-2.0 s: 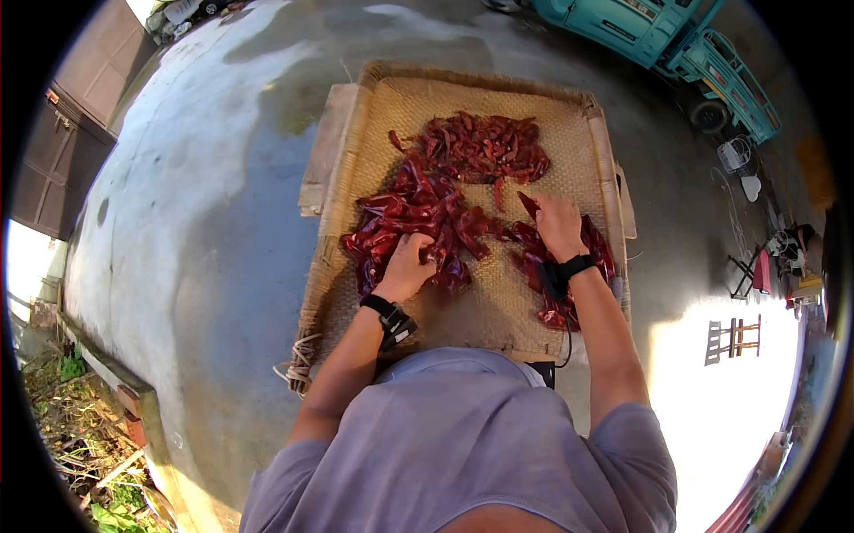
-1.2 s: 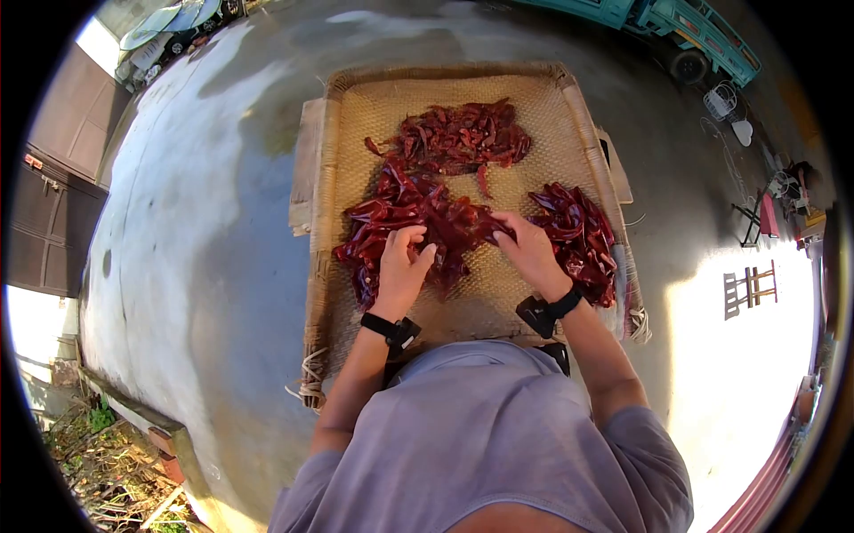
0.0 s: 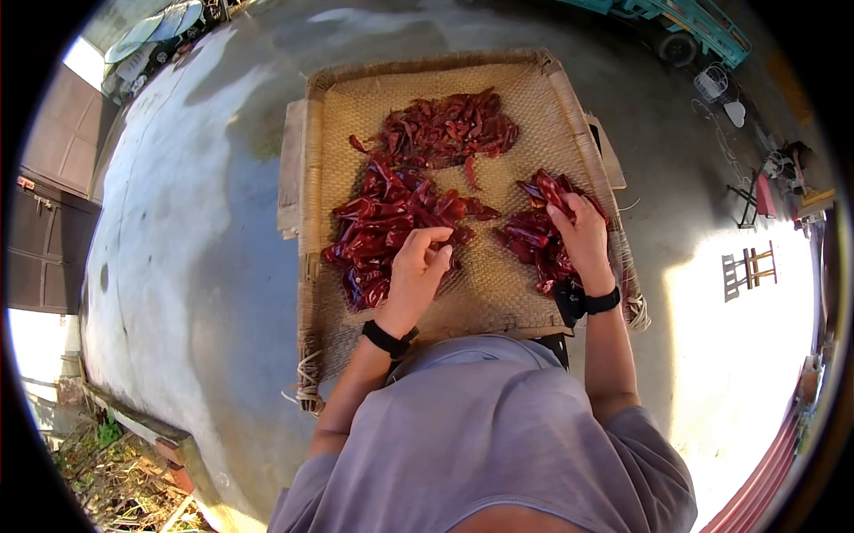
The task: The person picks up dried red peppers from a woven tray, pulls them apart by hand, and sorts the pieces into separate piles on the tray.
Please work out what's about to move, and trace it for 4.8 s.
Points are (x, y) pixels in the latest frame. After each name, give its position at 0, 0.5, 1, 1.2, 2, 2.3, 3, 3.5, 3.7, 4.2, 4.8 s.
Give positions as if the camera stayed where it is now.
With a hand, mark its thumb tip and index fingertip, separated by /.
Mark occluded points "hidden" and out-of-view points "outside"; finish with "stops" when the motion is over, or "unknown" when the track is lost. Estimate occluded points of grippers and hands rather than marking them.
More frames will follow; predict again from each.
curved dried red pepper: hidden (520, 247) (488, 251) (460, 264) (460, 259) hidden hidden hidden hidden hidden hidden
long dried red pepper: hidden hidden hidden hidden hidden hidden hidden hidden hidden (507, 243) (510, 224)
left hand: (448, 252)/(449, 234) (406, 245)/(402, 234) (465, 263)/(461, 240) (457, 265)/(452, 245) (462, 265)/(463, 237) (397, 254)/(389, 237) (443, 260)/(443, 228) (364, 242)/(357, 219) (399, 247)/(395, 225) (401, 259)/(401, 234) (423, 257)/(421, 238)
right hand: (552, 213)/(557, 205) (534, 234)/(539, 208) (496, 251)/(492, 237) (485, 255)/(483, 241) (482, 260)/(474, 247) (528, 230)/(523, 215) (512, 231)/(508, 211) (534, 239)/(536, 222) (533, 230)/(537, 219) (513, 254)/(518, 228) (512, 235)/(519, 225)

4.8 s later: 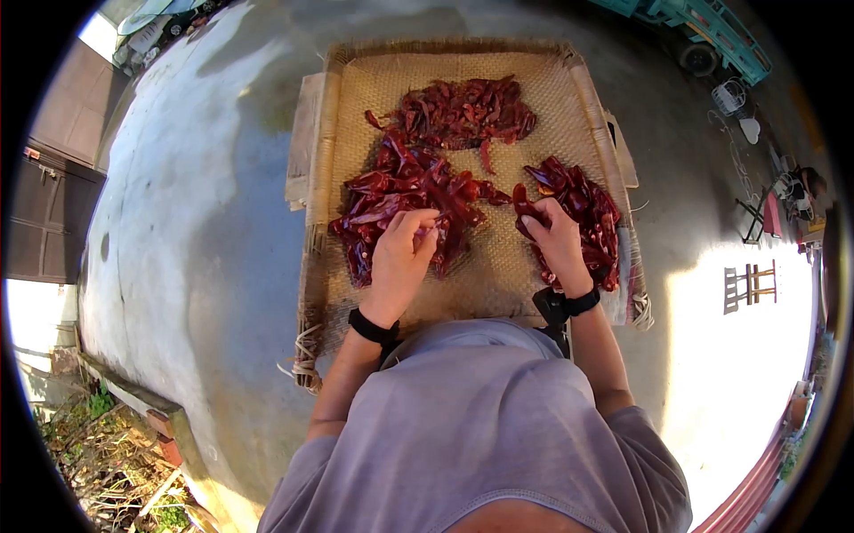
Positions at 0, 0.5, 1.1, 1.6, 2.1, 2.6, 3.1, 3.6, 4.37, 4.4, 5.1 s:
long dried red pepper: (523, 209) (479, 241) (440, 219) hidden hidden hidden hidden hidden hidden hidden hidden
dried red pepper: hidden hidden hidden hidden (546, 253) (536, 256) (490, 240) (451, 220) hidden hidden hidden
left hand: (435, 234)/(434, 214) (469, 246)/(467, 231) (384, 210)/(367, 187) (455, 236)/(460, 214) (424, 224)/(421, 211) (454, 237)/(460, 222) (468, 249)/(464, 238) (438, 227)/(432, 202) (399, 215)/(380, 188) (398, 215)/(380, 187) (463, 244)/(464, 222)
right hand: (524, 221)/(533, 212) (495, 236)/(485, 233) (488, 229)/(489, 201) (519, 227)/(527, 201) (548, 258)/(552, 225) (554, 265)/(546, 249) (513, 241)/(507, 225) (498, 203)/(488, 188) (530, 268)/(530, 239) (529, 268)/(527, 241) (503, 266)/(506, 240)

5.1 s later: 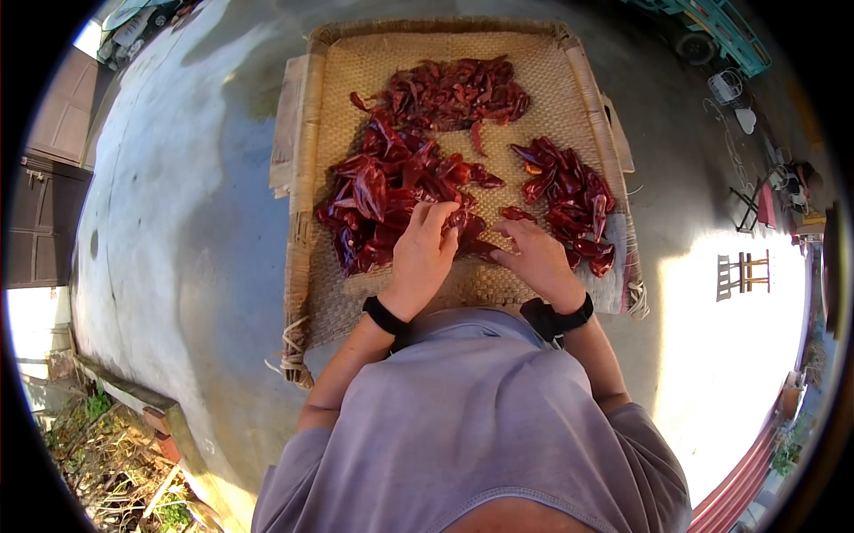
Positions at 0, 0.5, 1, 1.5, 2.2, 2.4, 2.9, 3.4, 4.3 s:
slim dark red pepper: hidden hidden (513, 263) (484, 261) hidden hidden hidden hidden hidden
left hand: (453, 231)/(454, 207) (470, 251)/(477, 232) (479, 271)/(486, 252) (476, 267)/(466, 257) (373, 197)/(360, 170) (397, 203)/(393, 180) (471, 247)/(478, 221) (435, 228)/(430, 206) (472, 245)/(477, 228)
right hand: (496, 253)/(498, 226) (535, 248)/(541, 212) (539, 272)/(531, 246) (521, 257)/(511, 236) (462, 218)/(460, 183) (499, 222)/(497, 193) (508, 228)/(505, 213) (552, 218)/(563, 186) (551, 214)/(552, 198)

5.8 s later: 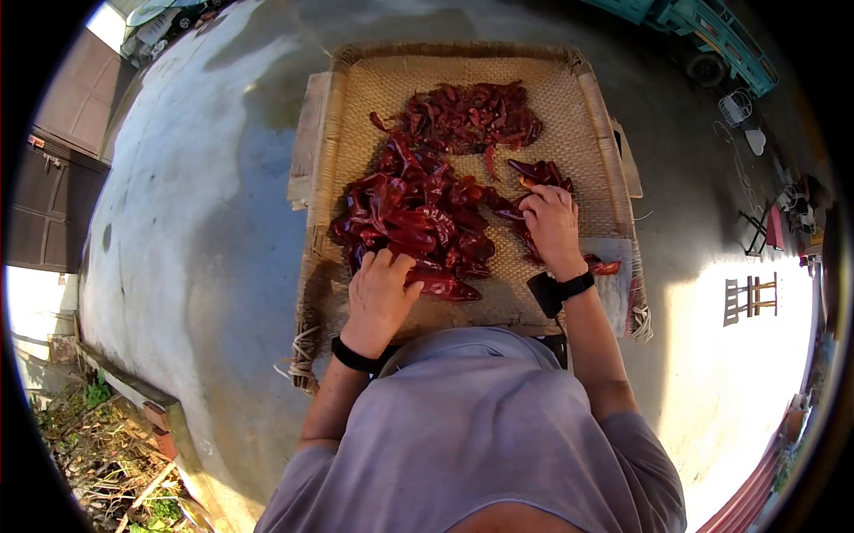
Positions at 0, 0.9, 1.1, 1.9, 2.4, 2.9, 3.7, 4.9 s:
pointed dried red pepper: hidden (527, 170) (524, 173) (513, 184) (526, 200) (493, 178) hidden hidden
left hand: (416, 283)/(409, 265) (453, 254)/(445, 208) (453, 255)/(443, 209) (486, 229)/(478, 199) (424, 205)/(409, 178) (456, 225)/(448, 185) (436, 220)/(442, 207) (413, 261)/(421, 249)
right hand: (528, 216)/(527, 207) (537, 190)/(549, 166) (532, 191)/(540, 166) (522, 206)/(515, 197) (535, 209)/(524, 208) (500, 197)/(507, 185) (493, 220)/(488, 210) (508, 253)/(507, 234)

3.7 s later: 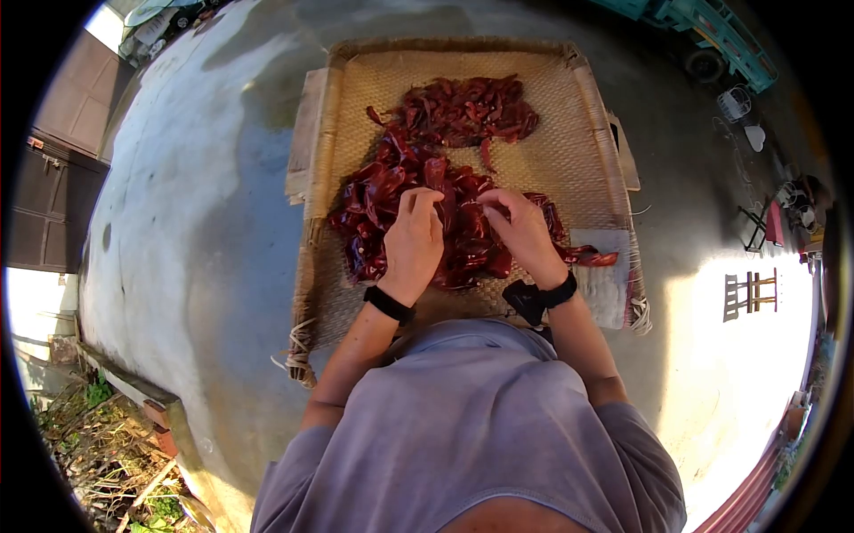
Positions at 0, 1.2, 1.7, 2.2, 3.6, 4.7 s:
left hand: (431, 211)/(437, 198) (409, 251)/(417, 239) (470, 255)/(480, 228) (483, 249)/(471, 219) (448, 237)/(448, 224) (425, 225)/(425, 210)
right hand: (488, 210)/(483, 201) (505, 245)/(503, 226) (497, 262)/(488, 245) (538, 201)/(523, 192) (513, 241)/(504, 229) (518, 246)/(525, 224)

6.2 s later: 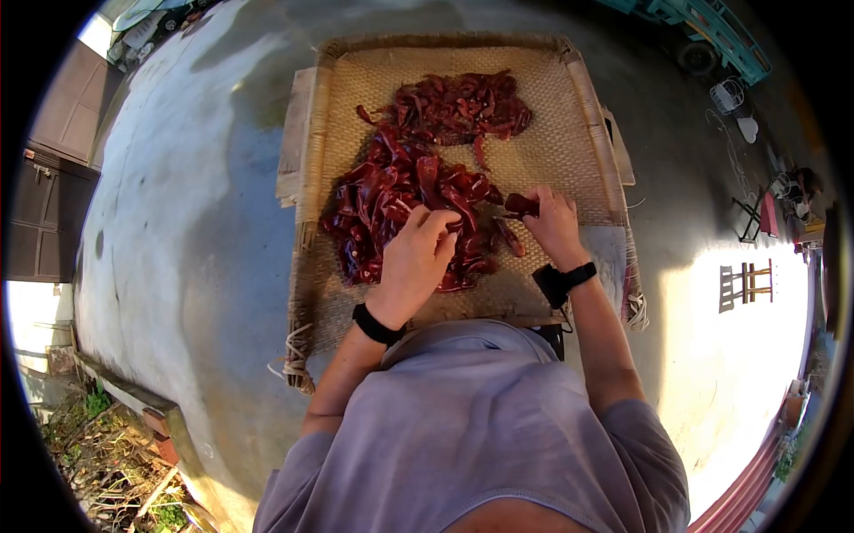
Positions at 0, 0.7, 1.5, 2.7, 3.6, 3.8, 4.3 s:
small dark red pepper: (523, 205) (549, 221) (558, 201) (565, 203) stops
tapered dried red pepper: hidden hidden (513, 239) (513, 243) (526, 234) (554, 228) (567, 230)
left hand: (451, 236)/(453, 217) (439, 230)/(440, 205) (449, 233)/(461, 216) stops
right hand: (530, 216)/(530, 197) (509, 241)/(514, 213) (553, 218)/(559, 197) (527, 260)/(526, 247) (537, 239)/(532, 227) (567, 233)/(564, 220) (591, 226)/(597, 210)

